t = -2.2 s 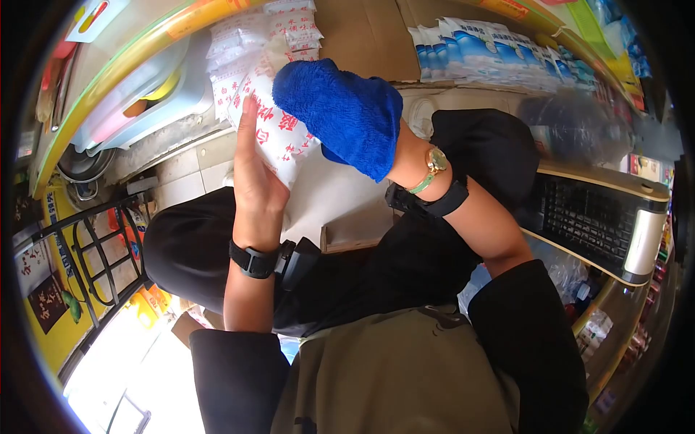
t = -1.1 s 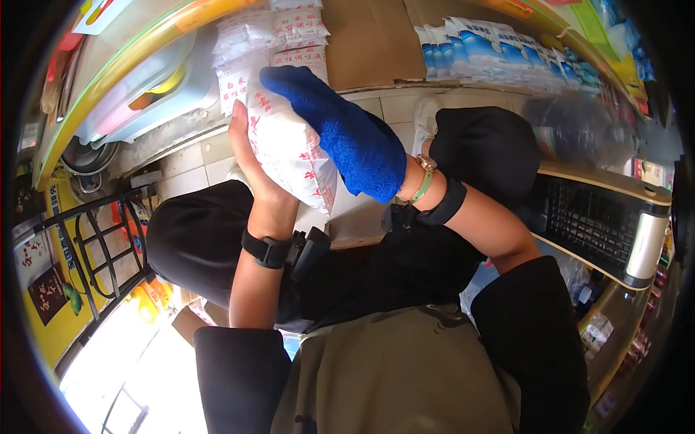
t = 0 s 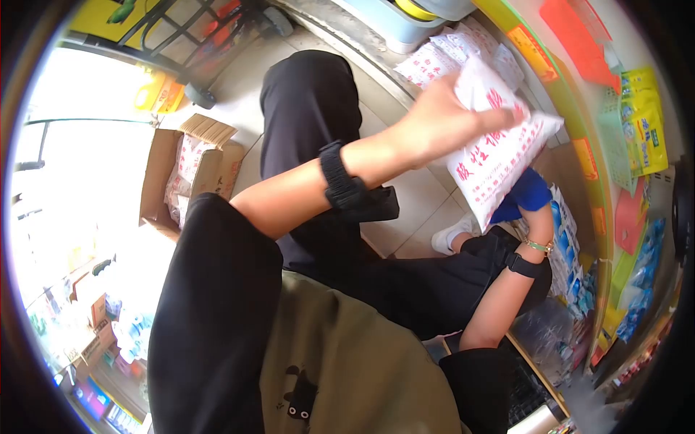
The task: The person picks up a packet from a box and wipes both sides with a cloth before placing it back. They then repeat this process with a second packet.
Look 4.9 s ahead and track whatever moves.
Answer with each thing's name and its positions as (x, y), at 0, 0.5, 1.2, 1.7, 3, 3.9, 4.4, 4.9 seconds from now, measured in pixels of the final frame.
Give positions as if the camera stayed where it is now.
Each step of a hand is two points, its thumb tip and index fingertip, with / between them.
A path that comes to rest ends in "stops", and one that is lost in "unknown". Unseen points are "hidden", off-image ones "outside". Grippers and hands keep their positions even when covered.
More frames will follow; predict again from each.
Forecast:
blue cloth: (523, 195) (460, 195) (453, 193) (505, 158) (535, 198) (513, 209) (541, 219) (563, 226)
white packet with red print: (497, 141) (148, 143) (190, 153) hidden hidden hidden hidden hidden
white packet with red print: (424, 67) (424, 67) (424, 67) (424, 67) (424, 67) (433, 67) (475, 109) (524, 173)
left hand: (510, 118)/(496, 101) (148, 128)/(134, 129) (192, 166)/(180, 152) (451, 164)/(481, 129) (440, 81)/(402, 78) (438, 60)/(430, 61) (484, 104)/(481, 97) (537, 170)/(535, 153)
right hand: (513, 186)/(515, 172) (478, 178)/(484, 172) (465, 186)/(469, 177) (519, 180)/(521, 171) (529, 213)/(545, 196) (509, 225)/(515, 214) (541, 232)/(550, 216) (552, 232)/(579, 212)

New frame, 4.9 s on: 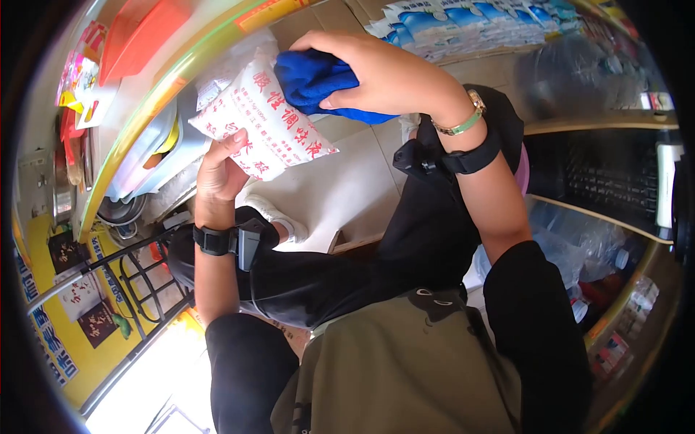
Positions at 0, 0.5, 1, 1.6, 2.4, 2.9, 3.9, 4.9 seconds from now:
blue cloth: (317, 82) (229, 47) (201, 108) (204, 141) (218, 114) (208, 167) (205, 101) (217, 189)
white packet with red print: (263, 122) (257, 119) (231, 148) (254, 187) (250, 154) (208, 128) (207, 128) (221, 116)
left hand: (235, 131)/(244, 103) (237, 127)/(248, 102) (204, 132)/(224, 106) (239, 160)/(244, 113) (196, 135)/(228, 117) (161, 146)/(195, 118) (165, 139)/(187, 108) (179, 142)/(207, 114)
right hand: (327, 99)/(295, 56) (229, 63)/outside (222, 132)/(183, 97) (231, 158)/(189, 132) (239, 118)/(203, 106) (240, 168)/(196, 177) (227, 112)/(189, 98) (241, 187)/(215, 202)

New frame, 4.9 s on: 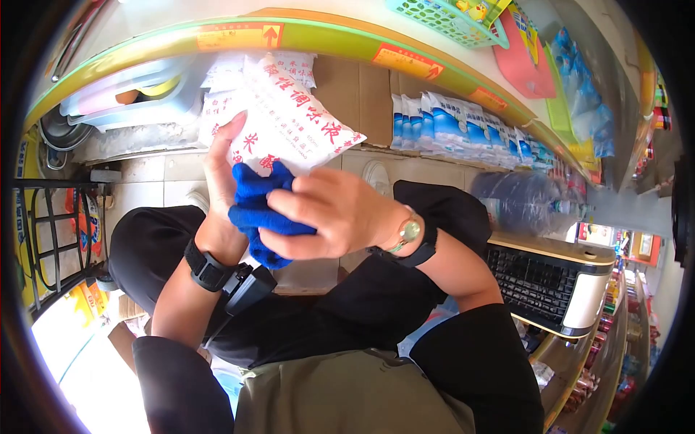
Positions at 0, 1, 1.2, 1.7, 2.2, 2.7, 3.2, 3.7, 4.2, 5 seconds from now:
blue cloth: (267, 213) (319, 140) (330, 130) (360, 102) (321, 137) (325, 166) (330, 168) (323, 161) (344, 134) (389, 130)
white packet with red print: (291, 119) (290, 167) (296, 167) (321, 187) (313, 188) (285, 183) (324, 212) (317, 215) (325, 195) (306, 178)
left hand: (236, 116)/(282, 106) (280, 130)/(300, 134) (287, 130)/(303, 135) (312, 162)/(328, 152) (335, 217)/(337, 181) (311, 178)/(298, 139) (321, 168)/(290, 95) (324, 173)/(293, 103) (322, 179)/(308, 108) (268, 173)/(303, 134)
right hand: (294, 222)/(269, 233) (332, 161)/(307, 151) (345, 150)/(317, 136) (375, 120)/(353, 90) (343, 149)/(313, 122) (353, 175)/(321, 145) (353, 174)/(323, 142) (342, 180)/(317, 143) (359, 149)/(339, 117) (389, 138)/(375, 98)

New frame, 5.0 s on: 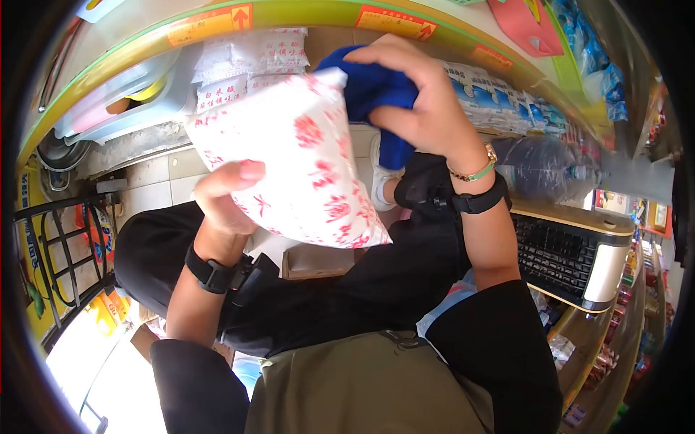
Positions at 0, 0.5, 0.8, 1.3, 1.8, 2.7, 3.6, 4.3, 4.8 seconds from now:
blue cloth: (378, 95) (349, 112) (337, 115) (298, 148) (306, 147) (338, 89) (267, 178) (351, 79) (264, 216)
white packet with red print: (291, 157) (277, 132) (279, 135) (273, 142) (294, 167) (290, 179) (247, 121) (267, 140) (244, 129)
left hand: (246, 158)/(286, 111) (213, 107)/(270, 80) (222, 97)/(277, 78) (232, 107)/(297, 99) (252, 113)/(307, 108) (250, 142)/(315, 106) (209, 120)/(286, 96) (205, 112)/(273, 86) (186, 107)/(278, 91)
right hand: (380, 104)/(357, 62) (352, 129)/(328, 93) (340, 142)/(315, 103) (307, 176)/(282, 150) (310, 177)/(284, 158) (332, 117)/(350, 53) (281, 215)/(260, 188) (332, 96)/(361, 44) (288, 256)/(262, 238)

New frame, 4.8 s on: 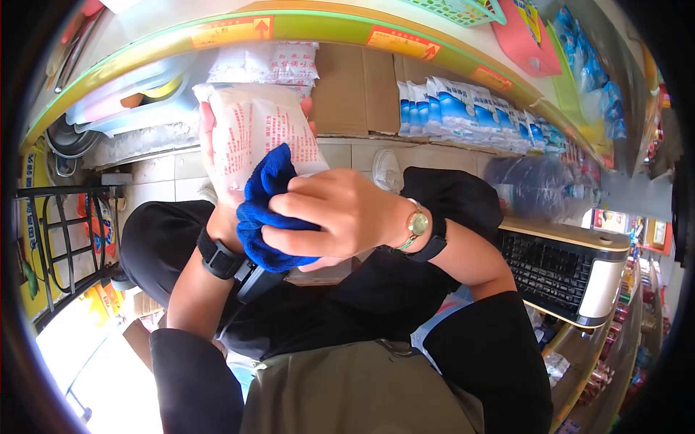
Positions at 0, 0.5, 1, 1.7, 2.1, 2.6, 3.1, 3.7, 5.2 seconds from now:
blue cloth: (274, 214) (297, 185) (350, 115) (357, 149) (344, 139) (361, 132) (378, 137) (342, 141) (348, 167)
white packet with red print: (258, 132) (256, 132) (264, 144) (241, 150) (246, 144) (258, 143) (266, 156) (268, 153) (127, 306)
left hand: (206, 106)/(292, 100) (217, 107)/(288, 94) (210, 102)/(290, 81) (186, 115)/(254, 76) (182, 135)/(242, 86) (204, 128)/(276, 81) (221, 149)/(280, 120) (230, 131)/(271, 113) (107, 315)/(105, 273)
right hand: (293, 253)/(270, 232) (304, 219)/(295, 171) (344, 133)/(363, 83) (369, 167)/(361, 105) (345, 145)/(349, 97) (366, 110)/(359, 78) (382, 105)/(345, 84) (331, 160)/(344, 117) (381, 120)/(324, 105)

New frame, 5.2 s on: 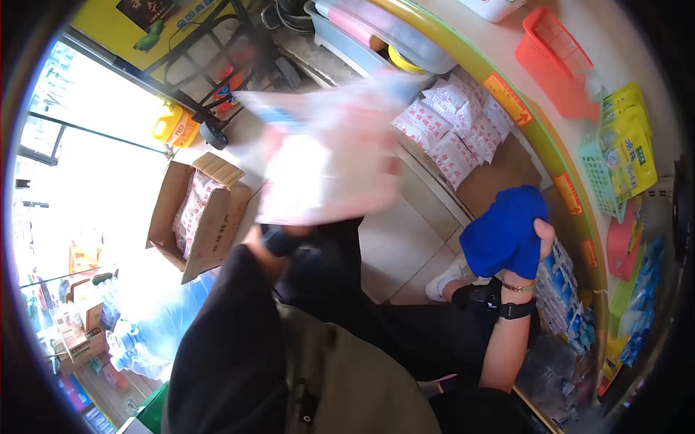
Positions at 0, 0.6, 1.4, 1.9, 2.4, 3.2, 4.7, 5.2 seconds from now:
blue cloth: (505, 233) (477, 222) (518, 216) (587, 244) (596, 264) (591, 259) (495, 185) (525, 194)
white packet with red print: (329, 152) (168, 187) hidden hidden hidden hidden hidden hidden
white packet with red print: (452, 103) (452, 103) (452, 103) (452, 103) (450, 104) (454, 107) (508, 144) (494, 137)
left hand: (308, 134)/(336, 116) (158, 170)/(160, 169) (238, 113)/(238, 99) (471, 175)/(471, 161) (454, 116)/(477, 101) (465, 109)/(472, 99) (528, 131)/(525, 138) (517, 118)/(520, 120)
right hand: (543, 224)/(521, 190) (509, 210)/(485, 189) (556, 215)/(535, 177) (612, 251)/(614, 233) (622, 259)/(622, 236) (620, 247)/(620, 230) (474, 204)/(492, 179) (501, 214)/(529, 188)

